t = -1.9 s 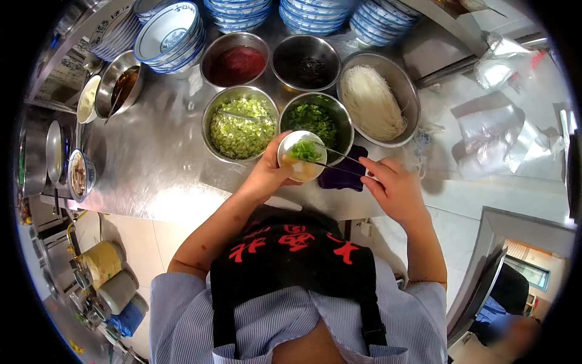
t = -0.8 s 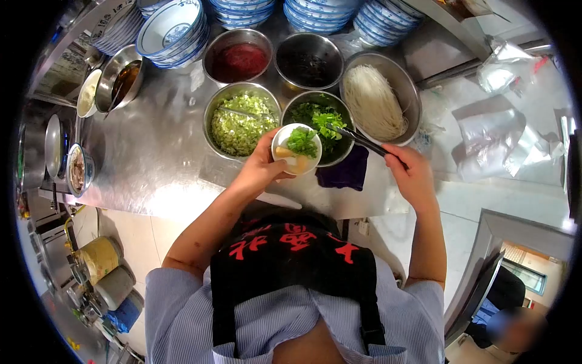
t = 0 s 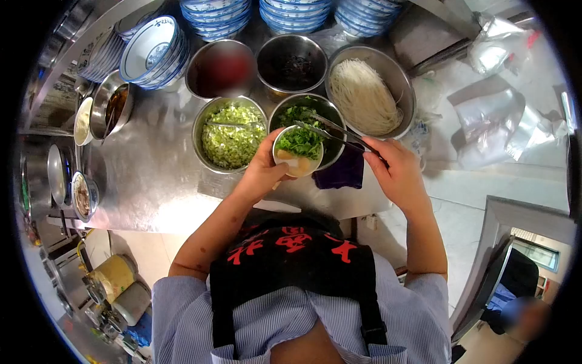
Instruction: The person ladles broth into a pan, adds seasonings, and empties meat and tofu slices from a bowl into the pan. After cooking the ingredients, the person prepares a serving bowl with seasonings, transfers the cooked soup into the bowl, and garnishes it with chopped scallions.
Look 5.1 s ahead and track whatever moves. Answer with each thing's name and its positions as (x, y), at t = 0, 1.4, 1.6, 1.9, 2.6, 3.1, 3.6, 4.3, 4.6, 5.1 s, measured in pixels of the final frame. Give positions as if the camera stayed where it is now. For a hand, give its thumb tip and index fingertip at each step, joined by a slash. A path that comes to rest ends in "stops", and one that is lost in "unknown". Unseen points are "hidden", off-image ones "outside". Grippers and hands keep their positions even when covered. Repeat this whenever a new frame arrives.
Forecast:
small white dish of greens: (298, 151) (290, 146) (287, 144) (300, 155) (486, 307) (488, 312) hidden hidden hidden hidden
left hand: (289, 167)/(286, 130) (277, 162)/(275, 126) (275, 160)/(274, 125) (283, 168)/(289, 132) (429, 252)/(434, 228) (435, 253)/(434, 237) (400, 251)/(404, 237) (127, 287)/(126, 278) (123, 298)/(123, 292) (78, 256)/(79, 250)
right hand: (368, 156)/(369, 141) (323, 131)/(313, 116) (331, 136)/(331, 127) (325, 189)/(322, 182) (469, 323)/(473, 323) (480, 318)/(481, 318) (482, 313)/(486, 309) (139, 218)/(132, 205) (142, 206)/(132, 195) (94, 184)/(99, 177)

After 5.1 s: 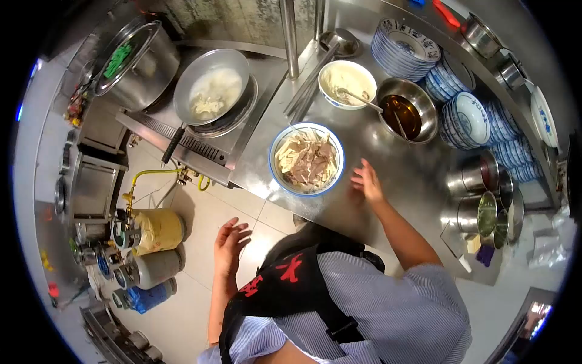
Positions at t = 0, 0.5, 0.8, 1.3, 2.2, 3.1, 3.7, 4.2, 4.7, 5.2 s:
large blue-rimmed bowl: (306, 159) (291, 159) (280, 155) (280, 155) (280, 155) (274, 153) (162, 106) (154, 108) (170, 88) (176, 83)
long steel wok ladle: (311, 80) (311, 80) (311, 80) (321, 66) (351, 98) (338, 140) (203, 133) (174, 110) (213, 90) (238, 92)
deep steel ladle: (316, 85) (316, 85) (316, 85) (316, 80) (315, 69) (319, 82) stops
left hand: (236, 231)/(237, 220) (218, 181)/(224, 174) (248, 125)/(253, 111) (303, 97)/(301, 88) (304, 89)/(302, 86) (245, 167)/(263, 158) (146, 117)/(162, 113) (138, 118)/(152, 113) (155, 95)/(158, 91) (162, 87)/(162, 83)
right hand: (365, 170)/(361, 165) (326, 172)/(326, 171) (316, 128)/(325, 121) (298, 105)/(310, 106) (343, 142)/(354, 136) (305, 220)/(312, 218) (206, 241)/(209, 235) (181, 178)/(187, 175) (204, 162)/(212, 161) (225, 169)/(233, 166)

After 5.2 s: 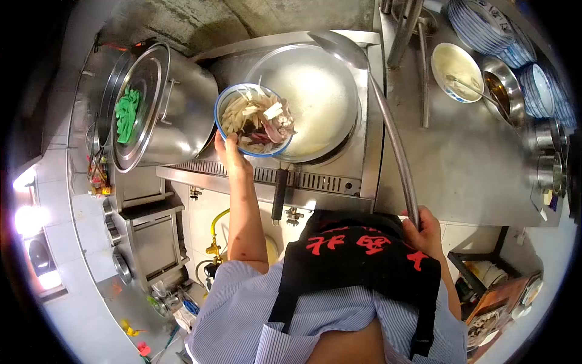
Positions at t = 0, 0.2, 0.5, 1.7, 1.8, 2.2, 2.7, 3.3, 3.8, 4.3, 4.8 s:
large blue-rimmed bowl: (254, 120) (256, 116) (254, 101) (198, 180) (198, 180) (200, 181) (198, 188) (295, 162) (480, 168) (493, 153) (493, 146)
long steel wok ladle: (388, 120) (389, 123) (396, 132) (342, 151) (346, 152) (344, 164) (319, 140) (350, 166) stops
small metal oil spoon: (496, 102) (496, 102) (496, 102) (496, 102) (496, 102) (496, 102) (496, 102) (496, 102) (505, 100) (511, 101) (519, 107)
left hand: (232, 133)/(224, 124) (246, 127)/(223, 119) (268, 126)/(237, 105) (184, 200)/(183, 189) (183, 200)/(183, 189) (183, 201)/(185, 190) (178, 209)/(186, 194) (251, 193)/(260, 170) (461, 173)/(455, 159) (478, 165)/(475, 152) (479, 160)/(475, 148)
right hand: (402, 223)/(405, 214) (404, 225)/(409, 215) (406, 234)/(414, 217) (368, 191)/(361, 180) (373, 199)/(365, 186) (367, 216)/(366, 199) (362, 191)/(352, 168) (465, 163)/(474, 151) (527, 111)/(522, 110) (525, 117)/(524, 109) (536, 120)/(531, 115)

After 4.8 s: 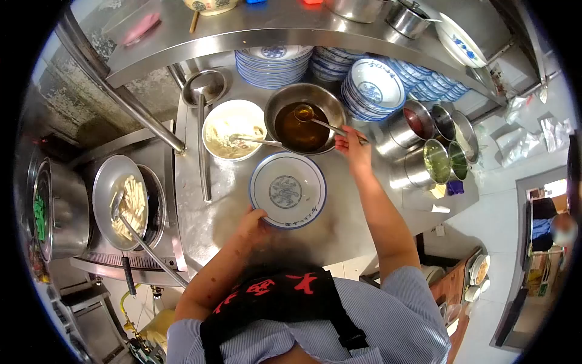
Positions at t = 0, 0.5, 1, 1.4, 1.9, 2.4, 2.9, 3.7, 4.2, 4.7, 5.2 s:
large blue-rimmed bowl: (287, 190) (288, 190) (291, 197) (292, 207) (292, 219) (292, 231) (255, 212) (227, 237) (227, 237) (220, 237) (220, 237)
small metal oil spoon: (329, 126) (336, 181) (317, 205) hidden hidden hidden (316, 145) stops
left hand: (266, 213)/(268, 200) (265, 211)/(268, 200) (279, 214)/(288, 203) (371, 206)/(371, 195) (410, 221)/(405, 214) (321, 230)/(325, 221) (235, 235)/(237, 222) (210, 309)/(212, 298) (179, 313)/(181, 302) (145, 300)/(146, 295) (158, 304)/(158, 300)
right hand: (351, 130)/(343, 128) (360, 212)/(357, 197) (349, 236)/(345, 222) (321, 177)/(321, 163) (351, 239)/(358, 230) (487, 255)/(500, 251) (401, 261)/(396, 249) (272, 276)/(276, 262) (255, 257)/(251, 250) (181, 288)/(176, 280) (185, 281)/(176, 272)

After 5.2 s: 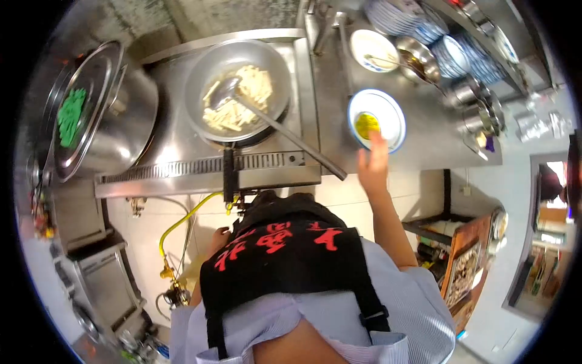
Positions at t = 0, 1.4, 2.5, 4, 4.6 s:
long steel wok ladle: (277, 126) (257, 121) (271, 110) (319, 125) (297, 134)
left hand: (229, 231)/(226, 227) (196, 178)/(186, 168) (75, 108)/(78, 95) (361, 143)/(353, 139) (304, 202)/(305, 193)
right hand: (363, 150)/(372, 132) (300, 196)/(296, 187) (274, 210)/(280, 188) (351, 221)/(349, 194) (336, 204)/(330, 186)

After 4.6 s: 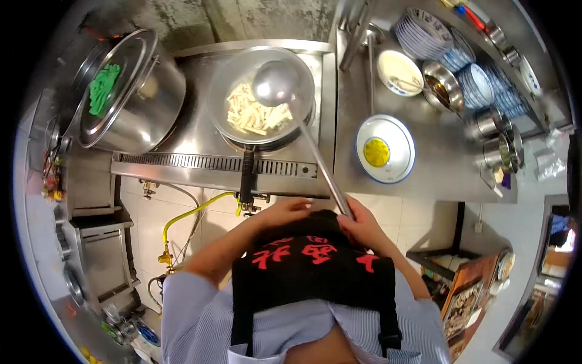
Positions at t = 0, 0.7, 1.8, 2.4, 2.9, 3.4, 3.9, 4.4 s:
long steel wok ladle: (311, 146) (289, 139) (300, 141) (299, 135) (292, 142) (289, 142) (282, 115) (266, 122)
deep steel ladle: (371, 73) (371, 73) (371, 73) (371, 73) (371, 73) (371, 73) (371, 73) (372, 60)
left hand: (308, 214)/(311, 205) (232, 202)/(233, 203) (211, 172)/(209, 172) (212, 172)/(208, 172) (211, 173)/(209, 172) (213, 170)/(212, 168) (307, 178)/(306, 163) (304, 184)/(299, 172)
right hand: (338, 219)/(336, 201) (300, 188)/(301, 188) (309, 207)/(308, 198) (314, 201)/(315, 183) (305, 214)/(307, 197) (304, 215)/(309, 189) (305, 210)/(311, 176) (373, 103)/(379, 97)

